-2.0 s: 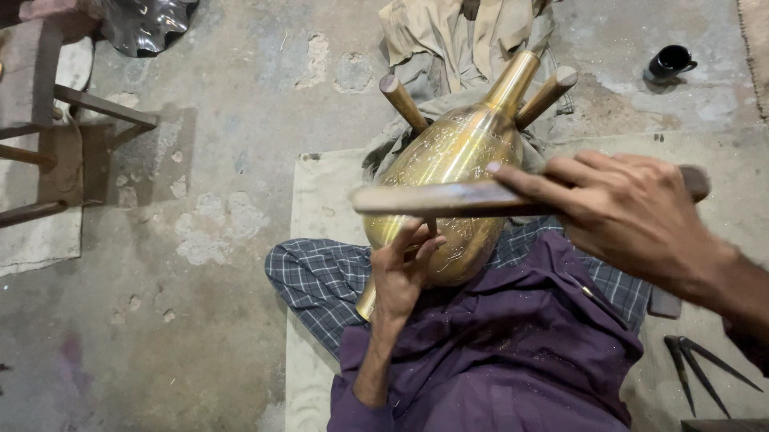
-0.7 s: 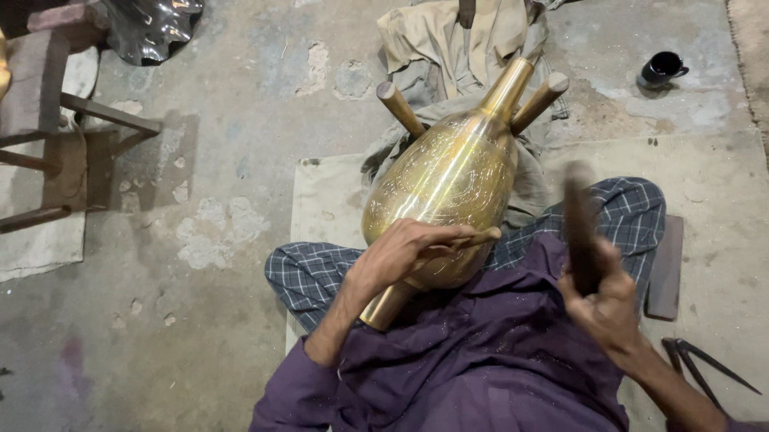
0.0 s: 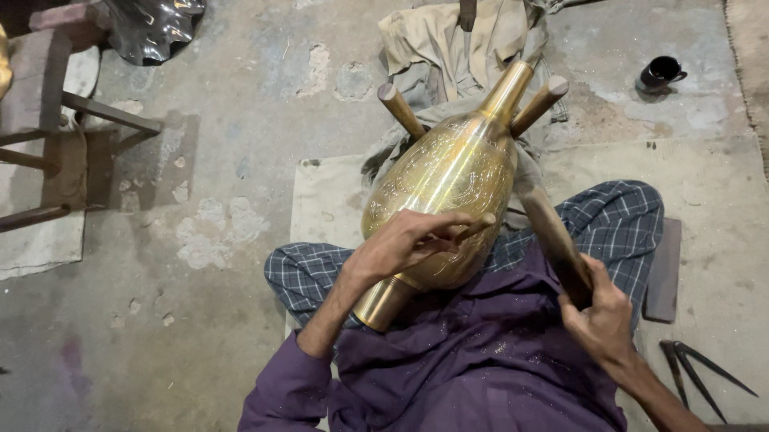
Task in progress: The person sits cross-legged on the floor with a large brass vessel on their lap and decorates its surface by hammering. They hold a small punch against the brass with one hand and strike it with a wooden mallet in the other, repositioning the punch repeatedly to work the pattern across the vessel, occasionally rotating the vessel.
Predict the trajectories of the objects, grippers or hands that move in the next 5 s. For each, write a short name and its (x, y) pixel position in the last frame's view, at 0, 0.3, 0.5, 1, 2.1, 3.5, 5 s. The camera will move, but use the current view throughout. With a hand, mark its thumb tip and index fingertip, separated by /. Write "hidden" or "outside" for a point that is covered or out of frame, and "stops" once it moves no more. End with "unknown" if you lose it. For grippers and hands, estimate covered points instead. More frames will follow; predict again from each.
long wooden mallet stick: (565, 254) (546, 255) (536, 265) (553, 275) (569, 207) (537, 186) (560, 234)
small metal punch: (472, 228) (479, 239) (480, 243) (477, 250) (425, 231) (420, 228) (449, 233)
left hand: (451, 250)/(476, 220) (453, 257)/(478, 229) (452, 256)/(481, 233) (448, 255)/(476, 240) (434, 248)/(424, 223) (428, 245)/(410, 216) (438, 252)/(450, 222)
right hand: (567, 293)/(579, 252) (542, 294)/(555, 242) (546, 304)/(545, 253) (562, 304)/(564, 270) (594, 207)/(541, 185) (569, 204)/(537, 154) (581, 254)/(549, 206)

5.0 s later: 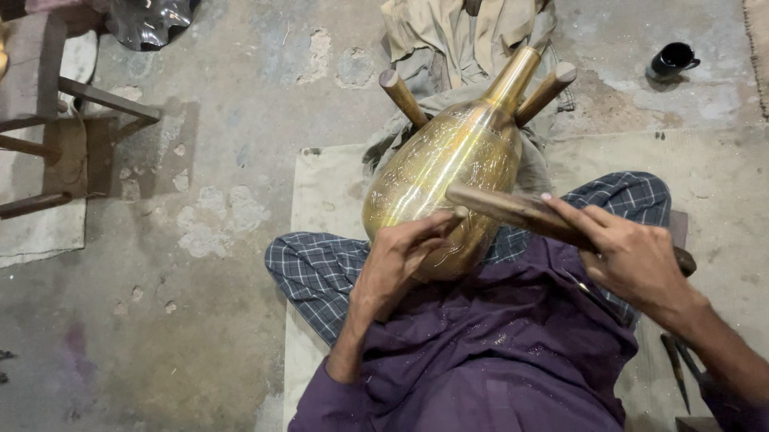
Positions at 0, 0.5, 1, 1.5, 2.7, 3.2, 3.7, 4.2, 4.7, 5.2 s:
long wooden mallet stick: (562, 226) (572, 218) (556, 206) (545, 210) (572, 222) (573, 226) (576, 236) (569, 232) (575, 235) (571, 243)
small metal punch: (451, 223) (450, 229) (429, 227) (425, 235) (428, 242) (429, 239) (442, 240) (445, 226) (443, 235) (466, 232)
left hand: (439, 243)/(452, 212) (440, 244)/(455, 214) (434, 244)/(425, 216) (428, 247)/(422, 223) (430, 248)/(418, 226) (431, 250)/(426, 226) (432, 255)/(437, 234) (443, 249)/(441, 215) (444, 246)/(451, 222) (451, 249)/(469, 218)
right hand: (583, 246)/(553, 197) (593, 228)/(578, 196) (568, 215)/(545, 175) (572, 222)/(536, 179) (579, 224)/(538, 194) (599, 224)/(541, 200) (584, 246)/(571, 201) (602, 254)/(561, 203) (602, 240)/(560, 212) (586, 257)/(583, 216)

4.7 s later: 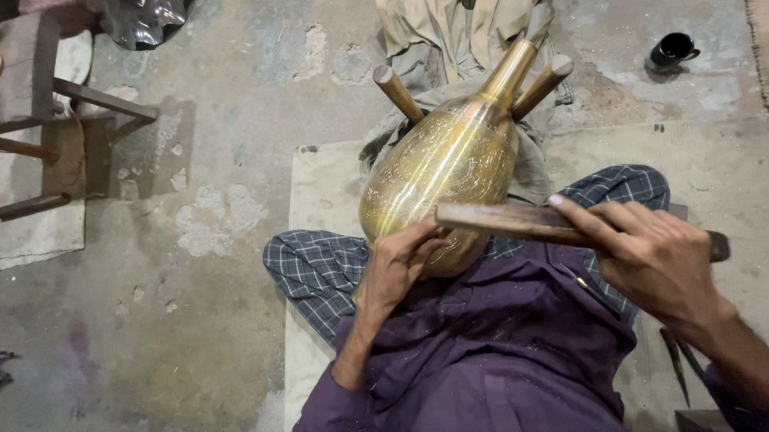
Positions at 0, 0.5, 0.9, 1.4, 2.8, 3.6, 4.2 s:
engraved brass vessel: (442, 179) (442, 179) (442, 179) (442, 179) (445, 186) (447, 199) (444, 194)
long wooden mallet stick: (574, 229) (571, 238) (563, 266) (597, 271) (521, 233) (534, 251) (519, 254)
small metal punch: (442, 232) (465, 228) (469, 239) (480, 237) (363, 171) (379, 194) (375, 182)
left hand: (443, 243)/(449, 218) (450, 245)/(468, 214) (446, 242)/(474, 227) (448, 248)/(474, 226) (356, 153)/(378, 161) (383, 181)/(398, 179) (373, 161)/(391, 172)
right hand: (602, 234)/(559, 206) (586, 252)/(583, 210) (571, 285)/(571, 247) (572, 288)/(602, 249) (497, 247)/(495, 207) (512, 284)/(503, 230) (493, 277)/(498, 230)

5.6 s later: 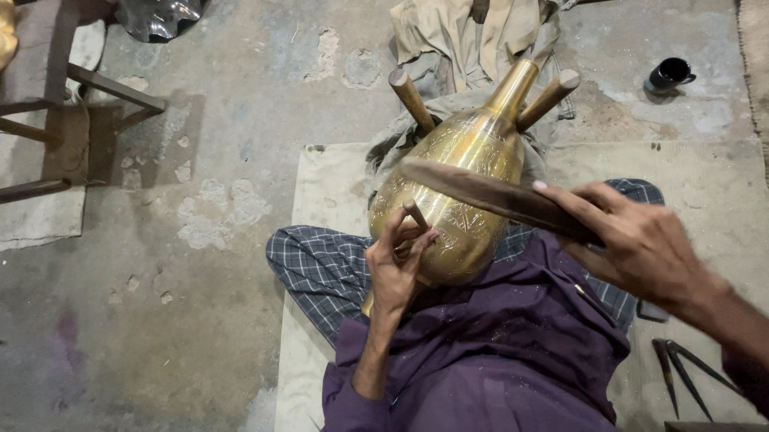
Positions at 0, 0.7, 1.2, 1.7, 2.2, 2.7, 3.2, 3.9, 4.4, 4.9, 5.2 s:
long wooden mallet stick: (541, 211) (560, 188) (558, 189) (554, 197) (542, 200) (559, 210) (584, 234) (586, 264) (573, 279) (608, 310) (548, 305)
small metal punch: (417, 217) (418, 222) (416, 220) (423, 225) (429, 225) (443, 230) (456, 234) (479, 241) (485, 250) (494, 268) (491, 266)
left hand: (428, 233)/(411, 204) (429, 240)/(413, 211) (428, 239)/(411, 209) (431, 243)/(417, 213) (432, 244)/(426, 213) (437, 248)/(440, 216) (442, 251)/(458, 220) (449, 258)/(478, 233) (454, 261)/(483, 241) (458, 265)/(489, 252) (457, 268)/(487, 251)
right hand: (559, 247)/(545, 188) (572, 191)/(518, 168) (573, 195)/(514, 164) (574, 208)/(519, 171) (567, 218)/(540, 171) (576, 233)/(570, 180) (582, 259)/(596, 198) (566, 282)/(599, 235) (557, 296)/(583, 258) (554, 309)/(575, 290) (538, 328)/(553, 293)

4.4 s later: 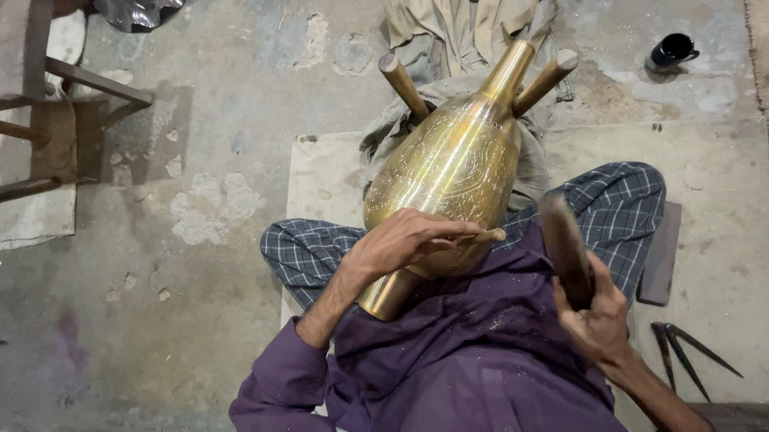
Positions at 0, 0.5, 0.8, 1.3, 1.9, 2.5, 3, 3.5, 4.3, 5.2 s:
long wooden mallet stick: (572, 264) (608, 294) (547, 290) (551, 266) (590, 280) (578, 250) (575, 211) (581, 205) (556, 184) (582, 191)
small metal punch: (483, 238) (493, 255) (490, 254) (484, 233) (490, 248) (473, 225) (437, 223) (432, 219) (426, 217) (387, 219)
left hand: (452, 250)/(481, 229) (456, 254)/(487, 240) (456, 257)/(485, 239) (453, 248)/(483, 226) (453, 250)/(483, 235) (449, 244)/(473, 216) (437, 238)/(438, 211) (437, 236)/(424, 203) (435, 233)/(419, 202) (406, 228)/(393, 210)
right hand: (557, 281)/(582, 243) (554, 294)/(575, 275) (538, 313)/(552, 279) (535, 295)/(554, 261) (563, 290)/(589, 270) (581, 276)/(590, 239) (601, 223)/(558, 195) (605, 219)/(554, 183) (573, 205)/(545, 153) (601, 204)/(570, 159)

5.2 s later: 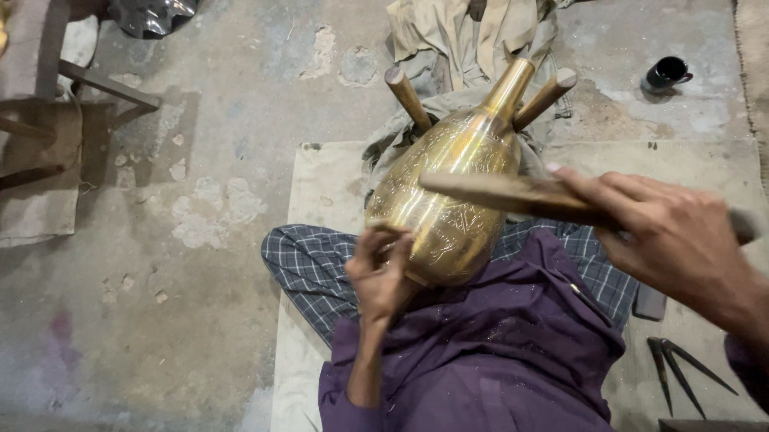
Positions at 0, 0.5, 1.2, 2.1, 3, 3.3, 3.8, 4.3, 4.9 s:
long wooden mallet stick: (579, 205) (543, 234) (505, 268) (560, 229) (560, 181) (560, 177) (554, 126) (542, 123) (561, 141)
small metal punch: (387, 228) (333, 272) (332, 266) (339, 223) (409, 173) (410, 173) (415, 172) (414, 176) (415, 181)
left hand: (405, 237)/(392, 219) (353, 262)/(326, 257) (353, 260)/(325, 249) (361, 232)/(336, 215) (418, 200)/(402, 163) (420, 199)/(405, 162) (422, 201)/(409, 163) (423, 202)/(406, 165) (418, 206)/(407, 172)
right hand: (597, 219)/(568, 174) (532, 266)/(524, 216) (487, 301)/(475, 259) (538, 265)/(537, 222) (566, 207)/(553, 155) (570, 201)/(533, 155) (581, 148)/(539, 97) (566, 150)/(526, 83) (585, 152)/(531, 117)

